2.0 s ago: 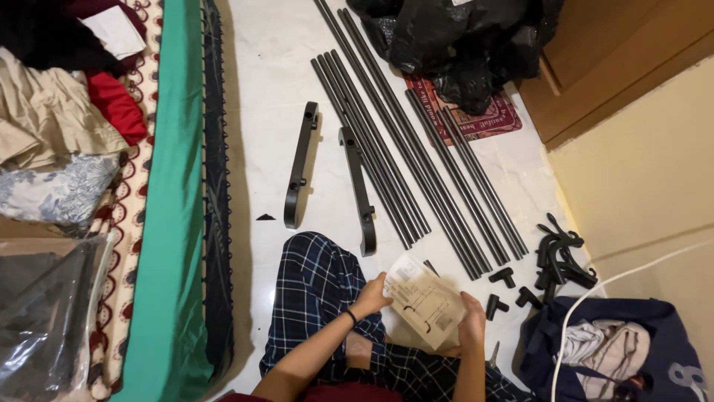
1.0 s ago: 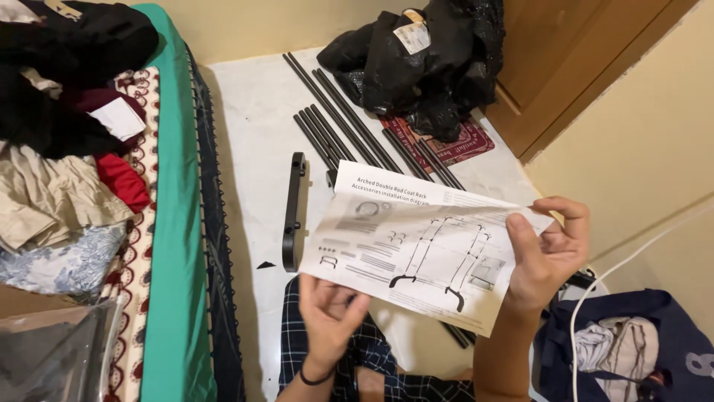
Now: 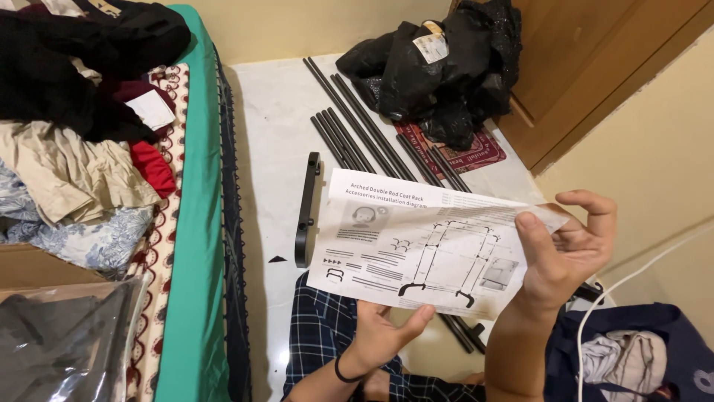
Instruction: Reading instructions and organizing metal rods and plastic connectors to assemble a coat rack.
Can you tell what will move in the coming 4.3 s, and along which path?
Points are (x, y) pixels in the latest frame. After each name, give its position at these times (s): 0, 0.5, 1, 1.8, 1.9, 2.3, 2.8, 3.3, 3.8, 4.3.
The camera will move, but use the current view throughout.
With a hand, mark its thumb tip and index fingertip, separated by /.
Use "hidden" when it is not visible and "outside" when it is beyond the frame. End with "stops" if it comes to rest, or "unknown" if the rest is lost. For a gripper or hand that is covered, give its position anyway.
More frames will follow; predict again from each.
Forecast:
white instruction sheet: (425, 246) (425, 245) (425, 245) (427, 242) (428, 241) (426, 239) (285, 224) (253, 243) (278, 236) (311, 223)
left hand: (429, 311)/(426, 284) (429, 309)/(426, 287) (429, 310)/(427, 285) (429, 308)/(428, 286) (430, 307)/(428, 286) (429, 303)/(428, 281) (308, 260)/(309, 255) (282, 264)/(279, 258) (303, 260)/(293, 247) (335, 254)/(327, 244)
right hand: (527, 214)/(563, 202) (526, 210)/(562, 200) (525, 211)/(560, 200) (522, 210)/(557, 198) (524, 209)/(558, 199) (519, 206)/(553, 196) (510, 185)/(516, 175) (412, 266)/(420, 249) (407, 263)/(418, 247) (468, 247)/(485, 236)

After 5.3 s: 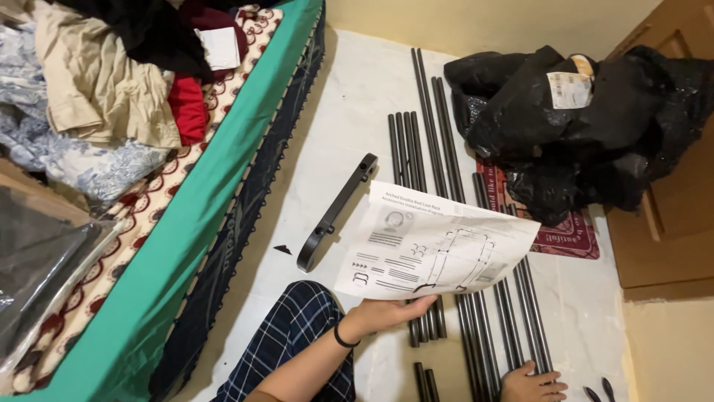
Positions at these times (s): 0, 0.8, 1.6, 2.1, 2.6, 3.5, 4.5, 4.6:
white instruction sheet: (435, 246) (438, 245) (436, 244) (438, 245) (439, 243) (437, 242) (298, 213) (298, 214)
left hand: (432, 305)/(437, 281) (436, 306)/(437, 278) (436, 302)/(437, 275) (437, 302)/(438, 276) (438, 303)/(440, 277) (436, 302)/(438, 277) (341, 260)/(329, 234) (338, 258)/(327, 235)

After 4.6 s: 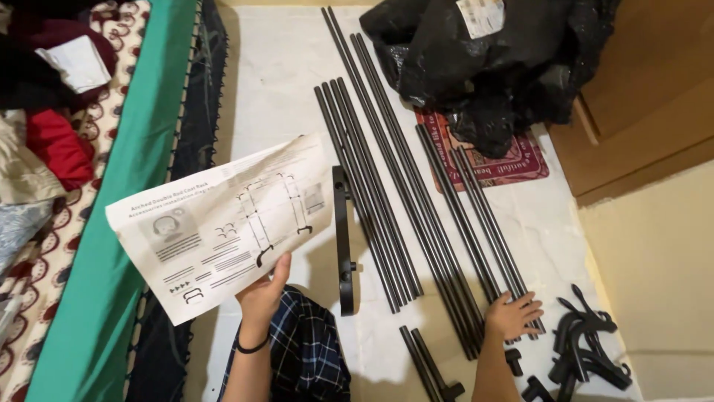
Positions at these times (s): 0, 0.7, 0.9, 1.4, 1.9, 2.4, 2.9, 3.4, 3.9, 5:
white instruction sheet: (229, 227) (196, 236) (197, 242) (192, 248) (194, 244) (189, 246) (195, 249) (231, 245) (288, 290) (285, 285)
pair of medium black metal rods: (456, 214) (456, 214) (456, 214) (464, 225) (460, 219) (441, 199) (434, 200) (414, 180) (407, 178) (428, 177)
left hand: (288, 258)/(268, 238) (264, 262)/(246, 248) (260, 268)/(242, 253) (253, 273)/(227, 255) (253, 272)/(217, 251) (247, 270)/(213, 253) (250, 270)/(213, 255) (270, 271)/(245, 255) (307, 302)/(304, 297) (308, 299)/(306, 297)
right hand: (510, 290)/(537, 291) (488, 297)/(503, 283) (495, 300)/(504, 285) (487, 301)/(503, 289) (476, 281)/(481, 276) (458, 264)/(459, 261) (452, 274)/(456, 272) (435, 246)/(436, 244) (424, 226)/(425, 224) (455, 244)/(453, 232)

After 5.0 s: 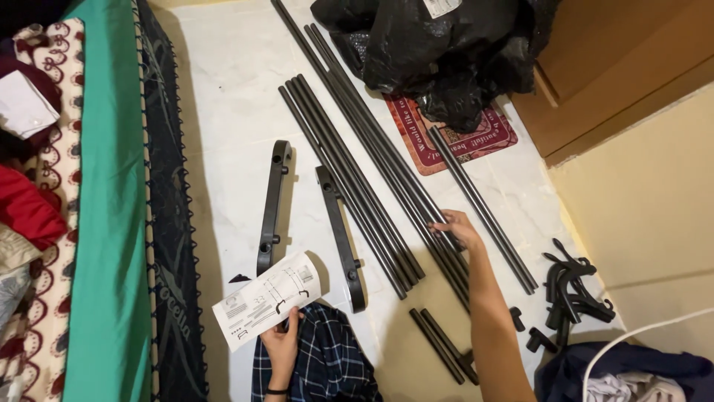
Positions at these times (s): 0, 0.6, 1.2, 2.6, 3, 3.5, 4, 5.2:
white instruction sheet: (269, 298) (266, 294) (268, 291) (280, 283) (285, 282) (315, 263) (322, 265) (321, 282)
pair of medium black metal rods: (397, 163) (449, 186) (452, 182) (445, 210) stops
pair of long black metal rods: (396, 168) (396, 168) (396, 168) (396, 168) (405, 174) (406, 174) (411, 205) (391, 215)
left hand: (295, 308)/(293, 306) (292, 303)/(288, 299) (294, 301)/(286, 293) (303, 306)/(292, 294) (305, 307)/(297, 295) (328, 311)/(316, 283) (335, 323)/(324, 294) (337, 345)/(326, 320)
right hand: (432, 225)/(429, 212) (468, 246)/(474, 233) (475, 244)/(484, 230) (445, 260)/(459, 247) (447, 258)/(449, 250) (452, 249)/(452, 245) (450, 270)/(450, 267) (466, 333)/(462, 327)

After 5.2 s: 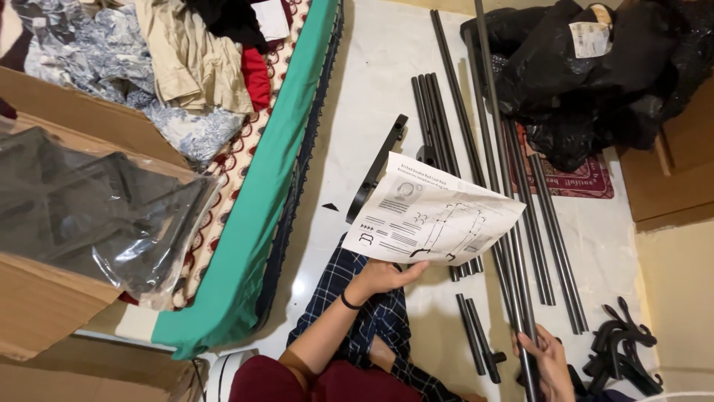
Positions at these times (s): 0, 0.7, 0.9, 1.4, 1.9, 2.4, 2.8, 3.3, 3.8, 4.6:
white instruction sheet: (431, 214) (430, 215) (429, 214) (396, 195) (392, 194) (378, 187) (351, 182) (365, 182) (373, 185) (366, 185)
pair of long black metal rods: (505, 184) (500, 174) (500, 174) (502, 175) (497, 175) (499, 178) (503, 183) (526, 178) (526, 181) (531, 183)
left hand: (425, 268)/(423, 245) (423, 271)/(425, 249) (424, 269)/(424, 245) (401, 248)/(396, 226) (398, 246)/(394, 225) (388, 238)/(383, 217) (365, 228)/(356, 207) (377, 232)/(371, 213) (382, 238)/(376, 215) (375, 236)/(368, 213)
right hand: (518, 334)/(514, 329) (516, 348)/(513, 334) (514, 349)/(511, 335) (512, 349)/(509, 334) (511, 349)/(507, 335) (511, 351)/(508, 335) (513, 353)/(511, 336) (524, 359)/(521, 349) stops

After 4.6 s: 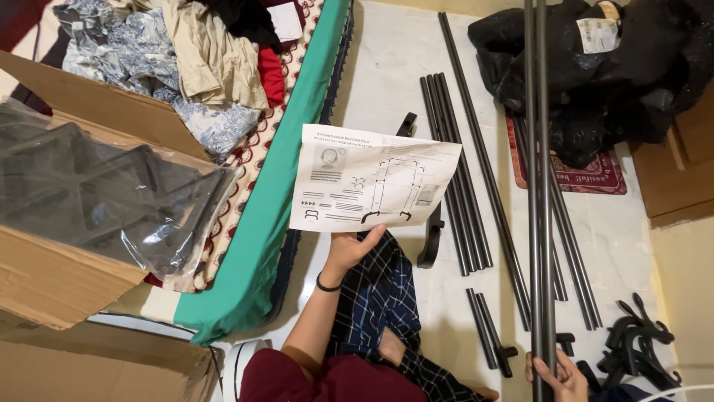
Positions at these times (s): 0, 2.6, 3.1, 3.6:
white instruction sheet: (373, 180) (401, 190) (400, 189) (388, 188)
left hand: (382, 230)/(375, 208) (402, 248)/(401, 224) (401, 248)/(401, 225) (394, 242)/(390, 218)

